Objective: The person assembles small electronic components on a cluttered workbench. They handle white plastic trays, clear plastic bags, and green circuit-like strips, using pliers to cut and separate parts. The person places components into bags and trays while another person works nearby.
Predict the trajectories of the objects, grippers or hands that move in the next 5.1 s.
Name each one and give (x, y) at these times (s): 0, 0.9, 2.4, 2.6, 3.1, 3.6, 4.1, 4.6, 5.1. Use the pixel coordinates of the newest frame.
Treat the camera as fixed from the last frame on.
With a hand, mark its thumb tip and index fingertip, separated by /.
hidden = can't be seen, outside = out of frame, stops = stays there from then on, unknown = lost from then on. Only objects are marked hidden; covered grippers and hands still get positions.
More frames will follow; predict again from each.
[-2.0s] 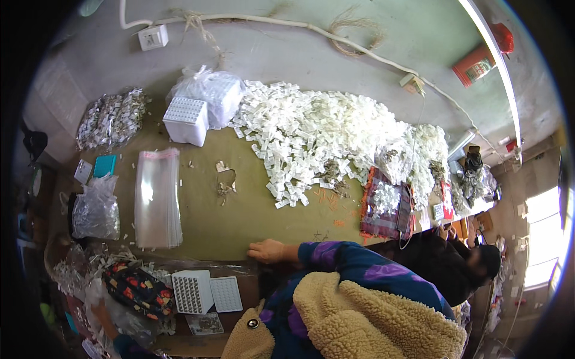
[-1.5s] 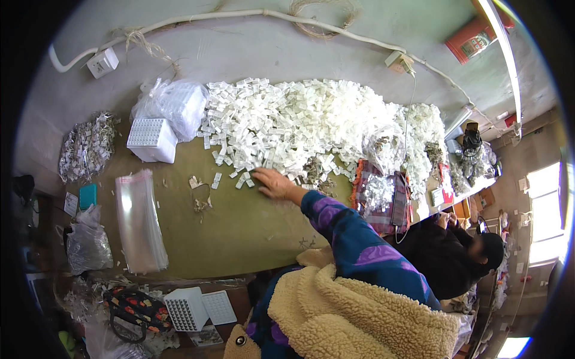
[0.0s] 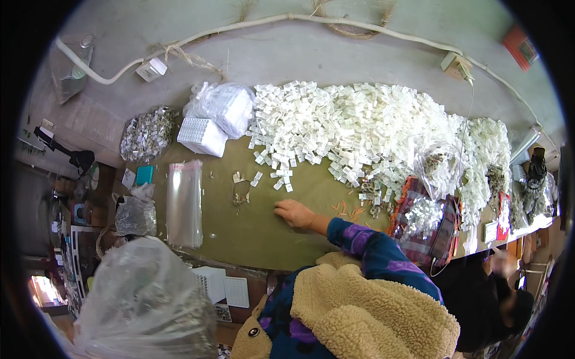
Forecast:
large translucent plastic bag: (148, 301) (293, 242) (282, 194) (266, 177) (241, 164) (283, 193) (226, 155) (222, 192) (206, 224)
bunch of metal clasps on strips: (171, 323) (307, 245) (302, 207) (297, 244) (299, 290) (298, 284) (321, 209) stops
left hand: (84, 317)/(73, 310) (239, 208)/(244, 203) (190, 179)/(196, 176) (138, 161)/(147, 154) (97, 135)/(106, 125) (222, 119)/(208, 105) (149, 134)/(156, 124) (162, 201)/(162, 182) (162, 278)/(170, 275)
right hand: (285, 210)/(278, 206) (327, 242)/(322, 224) (351, 102)/(346, 110) (349, 40)/(342, 49) outside (187, 131)/(184, 101) (330, 160)/(329, 148) (313, 173)/(304, 163) (305, 223)/(301, 218)

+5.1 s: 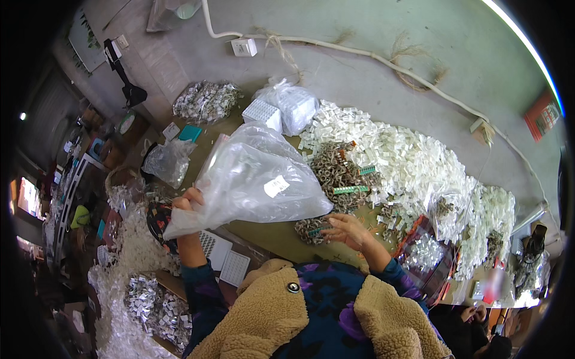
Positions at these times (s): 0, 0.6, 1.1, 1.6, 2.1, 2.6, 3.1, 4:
large translucent plastic bag: (256, 180) (280, 188) (289, 194) (290, 195) (288, 195) (283, 192) (269, 169) (243, 223)
left hand: (191, 209)/(195, 213) (213, 225)/(212, 225) (222, 216)/(220, 203) (222, 214)/(226, 199) (217, 215)/(224, 200) (253, 208)/(246, 190) (302, 241)/(305, 228) (278, 255)/(252, 228)
right hand: (333, 217)/(327, 215) (325, 186)/(304, 182) (329, 191)/(297, 189) (324, 194)/(294, 191) (322, 189)/(296, 186) (294, 201)/(287, 188) (279, 203)/(261, 204) (279, 252)/(276, 245)

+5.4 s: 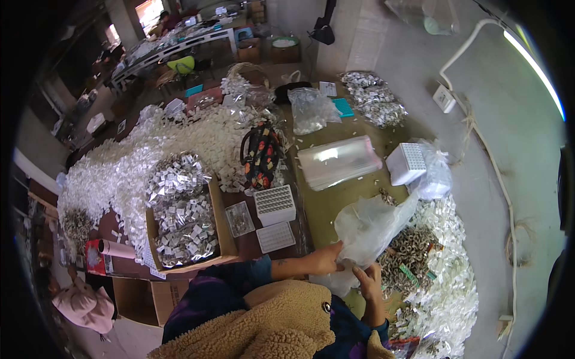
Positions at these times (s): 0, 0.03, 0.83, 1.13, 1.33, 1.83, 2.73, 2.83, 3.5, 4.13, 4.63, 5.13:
large translucent plastic bag: (367, 233) (365, 232) (338, 241) (320, 239) (308, 247) (320, 250) hidden hidden hidden hidden hidden hidden
left hand: (346, 273)/(350, 244) (346, 269)/(348, 243) (331, 276)/(323, 228) (301, 252)/(309, 232) (294, 249)/(302, 236) (313, 238)/(315, 225) (233, 166)/(224, 160) (235, 165)/(227, 157) (237, 189)/(232, 180) (353, 250)/(372, 240) (351, 219)/(361, 212) (368, 279)/(368, 273)
right hand: (352, 265)/(352, 258) (354, 266)/(356, 258) (338, 251)/(341, 242) (330, 249)/(340, 229) (314, 252)/(320, 226) (326, 247)/(331, 236) (326, 277)/(326, 270) (329, 284)/(330, 278) (400, 292)/(395, 294) (390, 252)/(396, 249) (391, 324)/(389, 325) outside

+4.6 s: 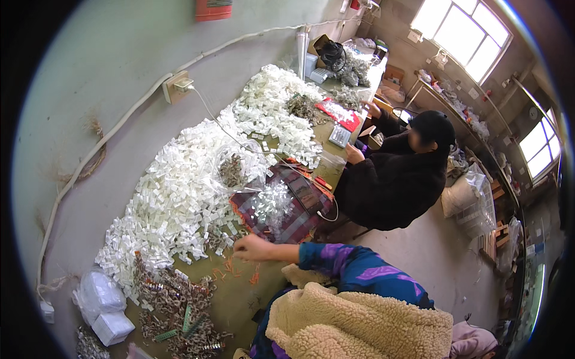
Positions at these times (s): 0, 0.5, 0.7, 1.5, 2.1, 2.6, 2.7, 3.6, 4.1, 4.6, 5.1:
red-handled scissors: (298, 166) (298, 166) (292, 168) (307, 163) (257, 274) (254, 269) (252, 263) (241, 261) (247, 265) (239, 274) (246, 271)
dark green strip of metal clasps: (195, 325) hidden hidden hidden hidden hidden hidden hidden (184, 317) (226, 293) (230, 288)
brown strip of metal clasps: (142, 266) (142, 266) (142, 266) (142, 266) (142, 266) (130, 271) (128, 281) (153, 284) hidden hidden hidden
left hand: (190, 351)/(177, 348) (216, 299)/(211, 303) (203, 306)/(203, 312) (221, 313)/(217, 309) (158, 266)/(144, 260) (133, 269)/(126, 268) (125, 282)/(115, 279) (182, 321)/(175, 318) (194, 317)/(184, 313) (236, 287)/(219, 280) (238, 282)/(226, 276)
right hand: (236, 255)/(238, 252) (301, 175)/(302, 174) (298, 179)/(300, 177) (315, 163)/(308, 165) (264, 276)/(269, 279) (264, 275)/(265, 274) (261, 269)/(262, 269) (254, 267)/(246, 263) (259, 274)/(252, 272) (260, 269)/(241, 267) (262, 269)/(254, 268)

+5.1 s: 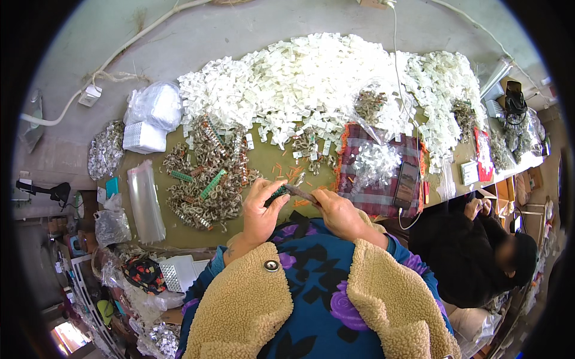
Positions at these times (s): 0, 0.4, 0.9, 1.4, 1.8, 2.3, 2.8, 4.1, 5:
red-handled scissors: (304, 194) (310, 169) (295, 167) (308, 177) (300, 188) (296, 193) (300, 194) (309, 210) (312, 194)
dark green strip of metal clasps: (276, 195) (259, 182) (274, 181) (268, 195) (270, 196) (270, 194) (272, 195) (283, 205) (279, 200)
left hand: (287, 196)/(284, 181) (241, 167)/(245, 164) (260, 187)/(246, 176) (283, 200)/(272, 183) (277, 196)/(275, 182) (275, 194)/(276, 183) (279, 200)/(278, 188) (284, 210)/(283, 197) (280, 205)/(281, 193)
right hand: (317, 205)/(312, 197) (300, 186)/(302, 182) (292, 191)/(299, 181) (307, 192)/(311, 190) (307, 205)/(307, 198) (311, 204)/(309, 197) (320, 203)/(313, 193) (325, 214)/(317, 208) (329, 202)/(320, 193)

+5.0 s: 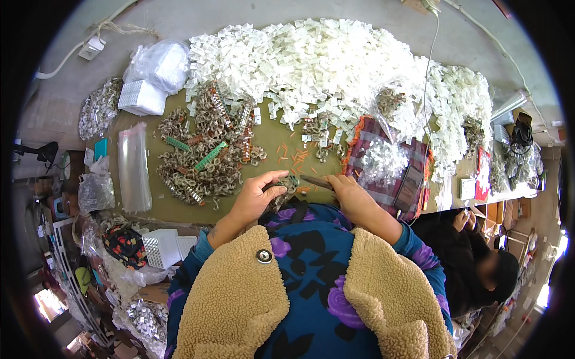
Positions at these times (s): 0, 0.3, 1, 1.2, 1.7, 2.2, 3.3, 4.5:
red-handled scissors: (318, 182) (325, 179) (330, 188) (323, 182) (312, 185) (313, 185) (324, 188) (313, 179)
dark green strip of metal clasps: (284, 184) (266, 177) (296, 173) (295, 170) (292, 175) (292, 176) (266, 166) (289, 174)
left hand: (284, 190)/(287, 177) (279, 181)/(273, 173) (301, 181)/(303, 169) (297, 178)/(298, 163) (295, 182)/(294, 170) (296, 183)/(295, 172) (267, 173)/(265, 162) (291, 179)/(291, 166)
right hand: (334, 194)/(326, 182) (336, 194)/(332, 184) (337, 204)/(335, 194) (334, 199)/(331, 187) (325, 200)/(320, 186) (328, 197)/(324, 185) (340, 201)/(335, 194) (333, 192)/(324, 173)

